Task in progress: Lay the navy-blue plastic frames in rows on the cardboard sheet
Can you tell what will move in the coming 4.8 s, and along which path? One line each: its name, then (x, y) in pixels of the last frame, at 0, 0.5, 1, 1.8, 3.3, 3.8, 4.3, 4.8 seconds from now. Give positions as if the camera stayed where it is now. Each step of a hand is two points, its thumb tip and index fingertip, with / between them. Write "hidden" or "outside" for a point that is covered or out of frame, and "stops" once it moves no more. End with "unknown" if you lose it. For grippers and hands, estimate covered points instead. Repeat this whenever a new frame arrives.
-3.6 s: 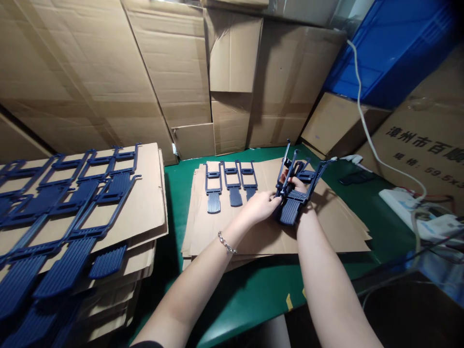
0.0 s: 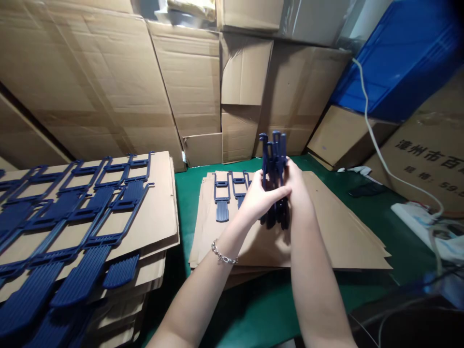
bunch of navy-blue plastic frames: (274, 179) (253, 180) (249, 174) (233, 172) (245, 179) (252, 175) (251, 170) (245, 173)
navy-blue plastic frame: hidden hidden (262, 188) (306, 197) (294, 196) stops
left hand: (290, 185)/(275, 171) (256, 171)/(252, 172) (256, 165)/(252, 168) (234, 156)/(232, 161) (245, 163)/(245, 165) (254, 163)/(255, 166) (255, 165)/(253, 167) (249, 161)/(243, 165)

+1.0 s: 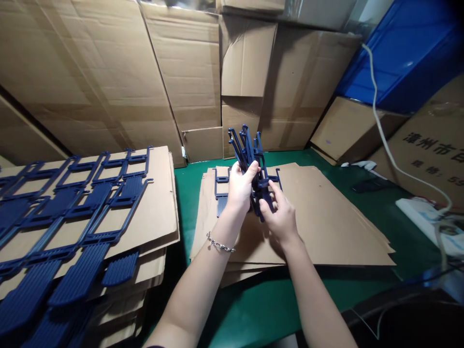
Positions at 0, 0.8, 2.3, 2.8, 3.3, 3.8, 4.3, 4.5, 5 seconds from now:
bunch of navy-blue plastic frames: (250, 169) (234, 168) (246, 175) (254, 170) (252, 166) (246, 169) (242, 172) stops
navy-blue plastic frame: (264, 184) (309, 192) (296, 192) stops
navy-blue plastic frame: hidden hidden hidden hidden (263, 173) (261, 168) (327, 193) (322, 192) (320, 188)
left hand: (258, 161)/(254, 164) (235, 150)/(233, 156) (246, 158)/(246, 161) (256, 158)/(256, 161) (257, 160)/(255, 162) (251, 156)/(244, 160) (237, 156)/(236, 159) (235, 161)/(233, 162) (240, 159)/(237, 160)
right hand: (262, 202)/(269, 183) (308, 206)/(316, 200) (302, 214)/(301, 202) (265, 210)/(269, 194) (269, 210)/(272, 184) (282, 200)/(277, 188) (336, 207)/(342, 202) (322, 208)/(332, 204) (308, 202)/(313, 198)

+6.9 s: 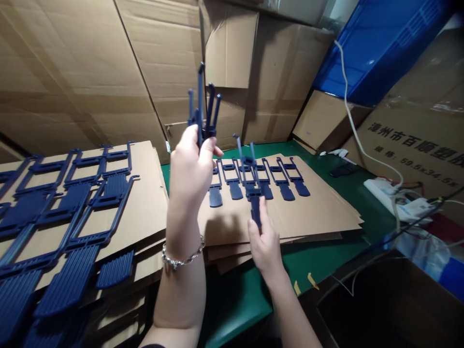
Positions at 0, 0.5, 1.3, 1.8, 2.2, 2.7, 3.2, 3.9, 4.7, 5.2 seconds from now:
bunch of navy-blue plastic frames: (204, 116) (196, 113) (248, 161) (264, 183) hidden hidden hidden hidden hidden hidden
navy-blue plastic frame: (252, 186) (224, 229) (215, 227) stops
navy-blue plastic frame: hidden hidden hidden (268, 192) (242, 223) (239, 219) stops
navy-blue plastic frame: hidden hidden hidden hidden (208, 144) (218, 153) (317, 186) (297, 214) (281, 216) (272, 217)
left hand: (215, 139)/(218, 139) (207, 134)/(212, 130) (238, 140)/(242, 156) (279, 165)/(276, 164) (215, 154)/(217, 151) (233, 161)/(235, 148) (319, 214)/(328, 207) (239, 173)/(235, 178) (235, 174)/(233, 180) (239, 175)/(235, 179)
right hand: (251, 223)/(261, 199) (226, 271)/(232, 243) (231, 262)/(236, 237) (258, 230)/(269, 204) (258, 246)/(236, 240) (258, 246)/(230, 253) (292, 259)/(293, 234) (302, 250)/(303, 234) unknown

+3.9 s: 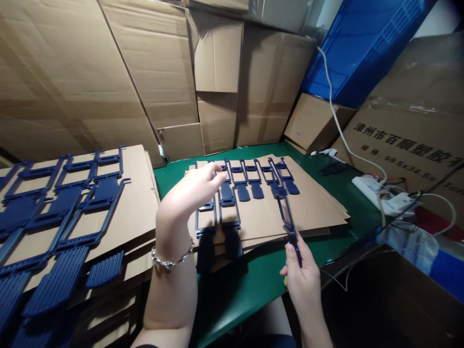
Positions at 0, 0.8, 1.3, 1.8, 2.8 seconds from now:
navy-blue plastic frame: (286, 213) (271, 215) (262, 216) (255, 228) (252, 217)
left hand: (225, 174)/(223, 179) (223, 175)/(223, 181) (227, 176)/(225, 180) (226, 176)/(224, 181) (377, 312)/(366, 306)

